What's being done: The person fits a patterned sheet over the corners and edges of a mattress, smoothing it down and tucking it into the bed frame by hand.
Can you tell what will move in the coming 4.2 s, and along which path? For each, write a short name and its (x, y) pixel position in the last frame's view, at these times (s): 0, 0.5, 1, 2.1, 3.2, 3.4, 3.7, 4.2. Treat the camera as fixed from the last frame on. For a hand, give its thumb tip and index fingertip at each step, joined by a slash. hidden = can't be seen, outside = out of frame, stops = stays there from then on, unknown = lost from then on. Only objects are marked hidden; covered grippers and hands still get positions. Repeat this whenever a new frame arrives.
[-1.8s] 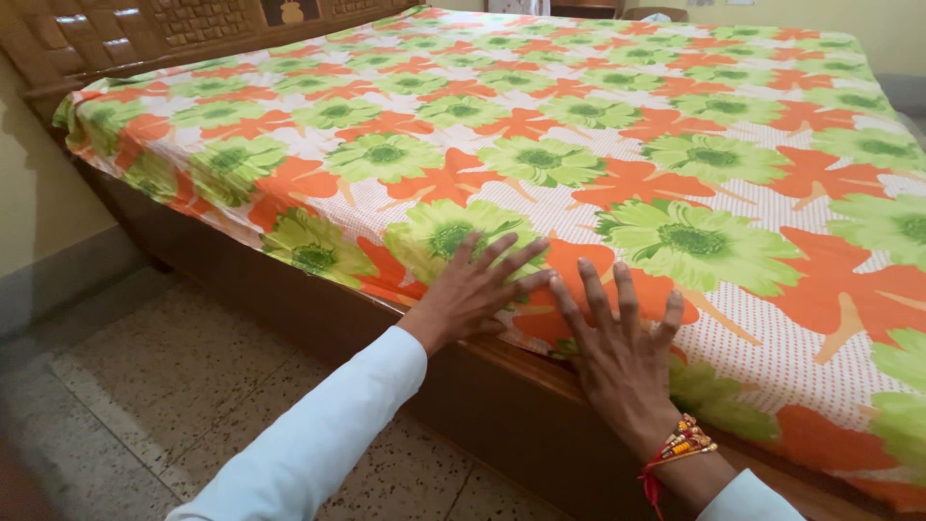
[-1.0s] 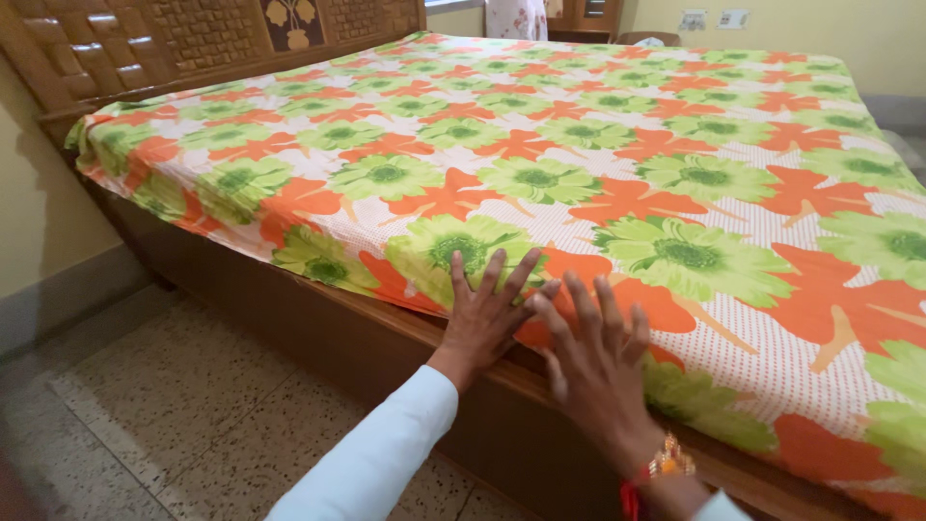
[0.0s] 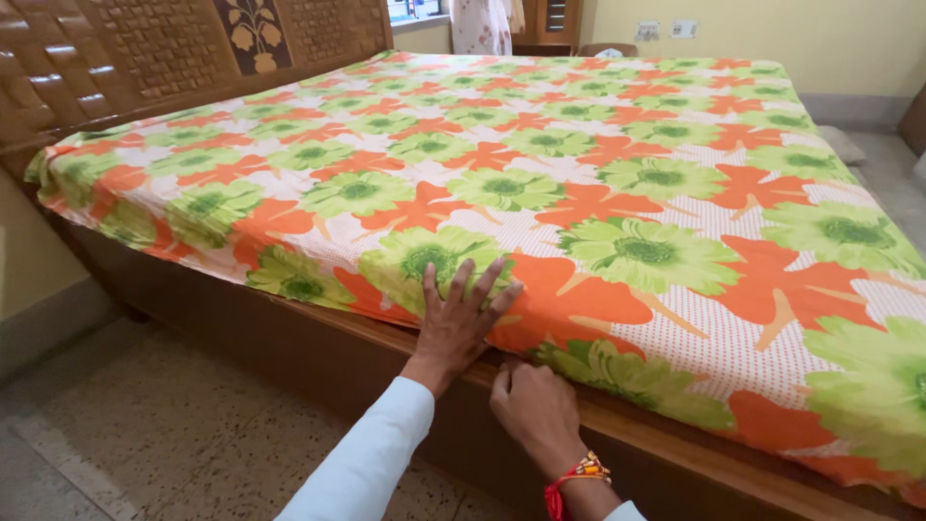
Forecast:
left hand: (483, 320)/(516, 280) (482, 320)/(517, 282) (489, 316)/(521, 282) (490, 328)/(526, 279) (384, 296)/(376, 297) (414, 327)/(415, 329) (416, 334)/(416, 335) (421, 333)/(423, 325)
right hand: (499, 372)/(509, 379) (480, 366)/(497, 343) (482, 360)/(493, 368) (587, 354)/(579, 295) (586, 280)/(588, 258) (584, 280)/(587, 259) (581, 278)/(585, 258) (583, 281)/(578, 259)

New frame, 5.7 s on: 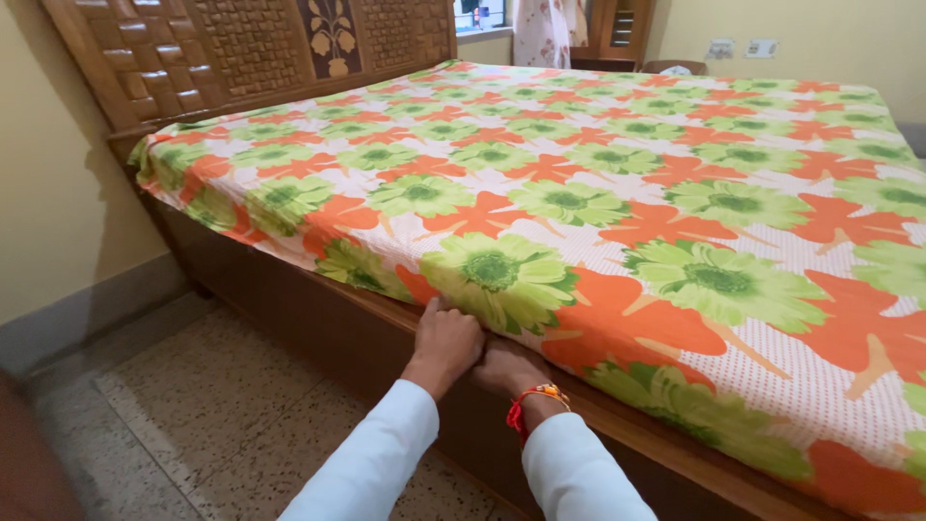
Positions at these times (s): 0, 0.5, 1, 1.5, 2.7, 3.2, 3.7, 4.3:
green and orange floral bedsheet: (564, 200) (556, 200) (564, 199) (566, 199) (553, 190) (526, 189) (519, 189) (479, 181)
left hand: (474, 333)/(463, 343) (447, 318)/(443, 314) (446, 307)/(438, 309) (446, 308)/(440, 305) (436, 239)/(423, 218) (399, 226)/(389, 210) (397, 228)/(387, 211) (390, 227)/(380, 210)
right hand: (466, 367)/(472, 338) (457, 375)/(478, 318) (467, 356)/(479, 361) (463, 357)/(476, 346) (603, 276)/(615, 244) (621, 281)/(631, 258) (619, 281)/(628, 257) (625, 303)/(621, 272)

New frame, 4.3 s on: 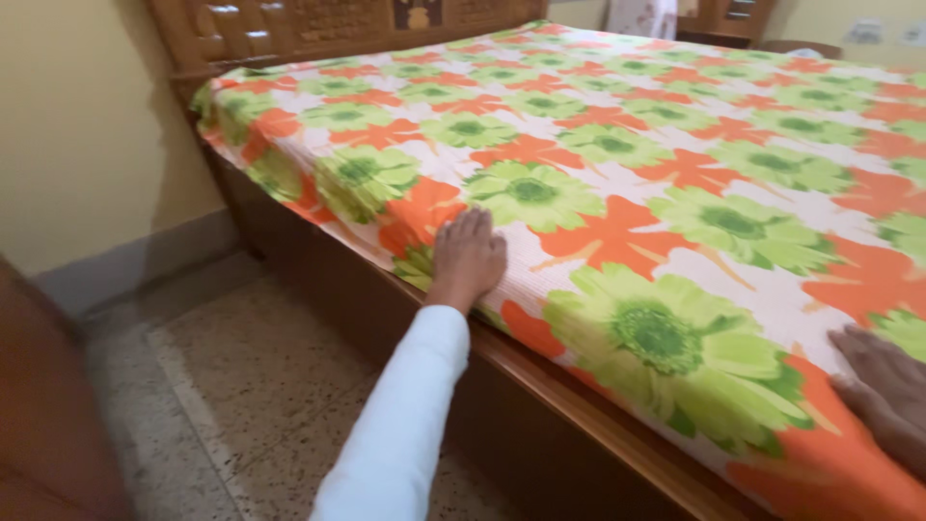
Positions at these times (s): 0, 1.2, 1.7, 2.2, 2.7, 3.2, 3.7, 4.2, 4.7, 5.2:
green and orange floral bedsheet: (637, 195) (499, 170) stops
left hand: (497, 236)/(483, 210) (434, 243)/(391, 224) (375, 241)/(374, 248) (364, 234)/(365, 253) (351, 237)/(345, 246) (341, 224)/(341, 234) (352, 238)/(354, 246) (367, 266)/(369, 270) (395, 294)/(378, 286) (397, 297)/(386, 281)
right hand: (845, 410)/(841, 362) (522, 239)/(507, 213) (521, 238)/(512, 214) (524, 239)/(517, 217) stops

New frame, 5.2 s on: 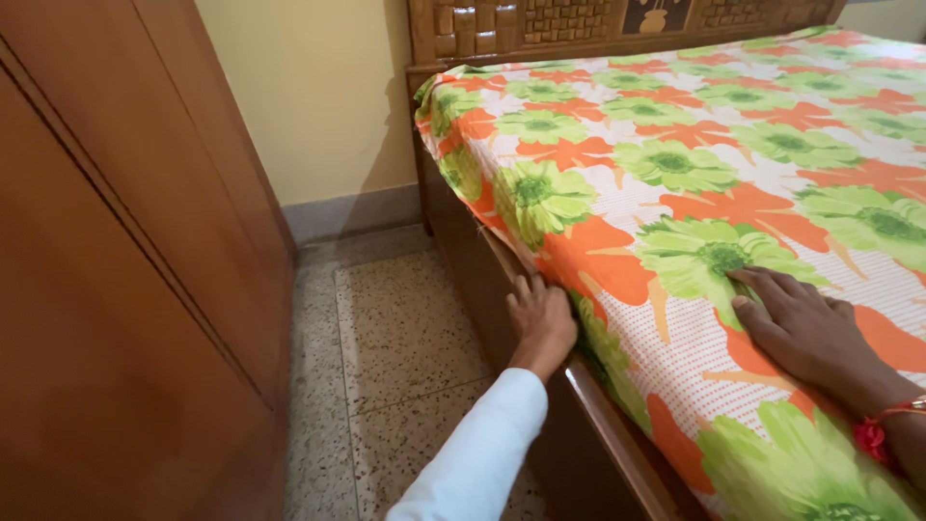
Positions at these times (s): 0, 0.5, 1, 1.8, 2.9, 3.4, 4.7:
left hand: (559, 317)/(553, 297) (575, 322)/(563, 309) (570, 323)/(560, 309) (579, 333)/(564, 313) (650, 438)/(652, 421) (649, 423)/(645, 417) (656, 363)/(663, 340)
right hand: (738, 308)/(735, 273) (739, 307)/(736, 273) (737, 308)/(733, 274) (667, 317)/(647, 278) (703, 476)/(664, 428) (731, 499)/(732, 477) (724, 459)/(729, 447)

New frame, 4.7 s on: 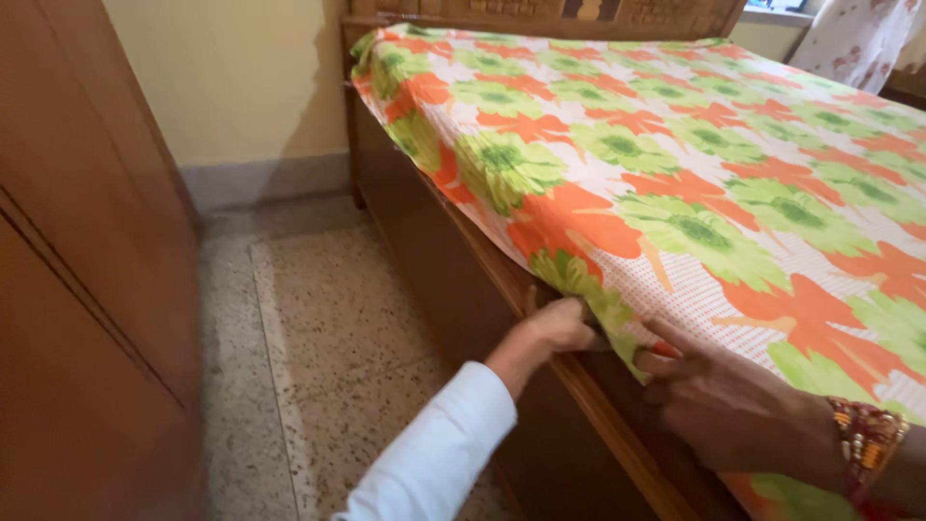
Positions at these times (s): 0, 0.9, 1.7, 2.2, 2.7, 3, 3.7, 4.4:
green and orange floral bedsheet: (683, 188) (705, 197) (794, 253) (850, 278) outside outside outside outside
left hand: (614, 345)/(616, 319) (616, 346)/(606, 323) (594, 326)/(587, 317) outside outside outside outside outside
right hand: (703, 447)/(705, 433) (706, 453)/(709, 440) outside/(799, 519) outside outside outside unknown

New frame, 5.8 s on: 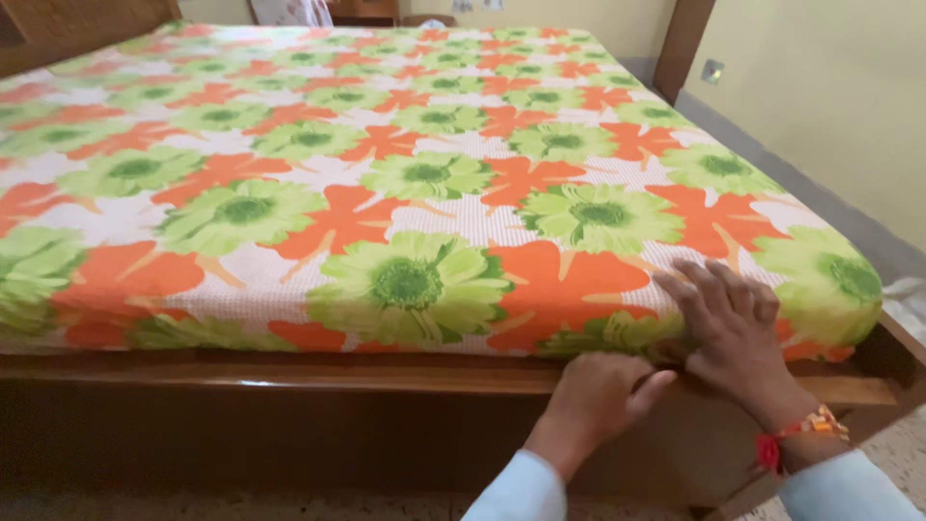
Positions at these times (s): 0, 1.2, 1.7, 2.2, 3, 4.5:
green and orange floral bedsheet: (420, 174) (422, 184) (377, 177) (287, 171) (199, 189) (166, 196)
left hand: (668, 379)/(644, 381) (568, 416)/(537, 368) (480, 309)/(468, 273) (274, 298)/(262, 273) (105, 358)/(91, 363) (48, 341)/outside
right hand: (666, 344)/(664, 275) (564, 357)/(554, 289) (555, 338)/(541, 273) (344, 281)/(345, 242) (246, 296)/(247, 253) (262, 293)/(258, 256)

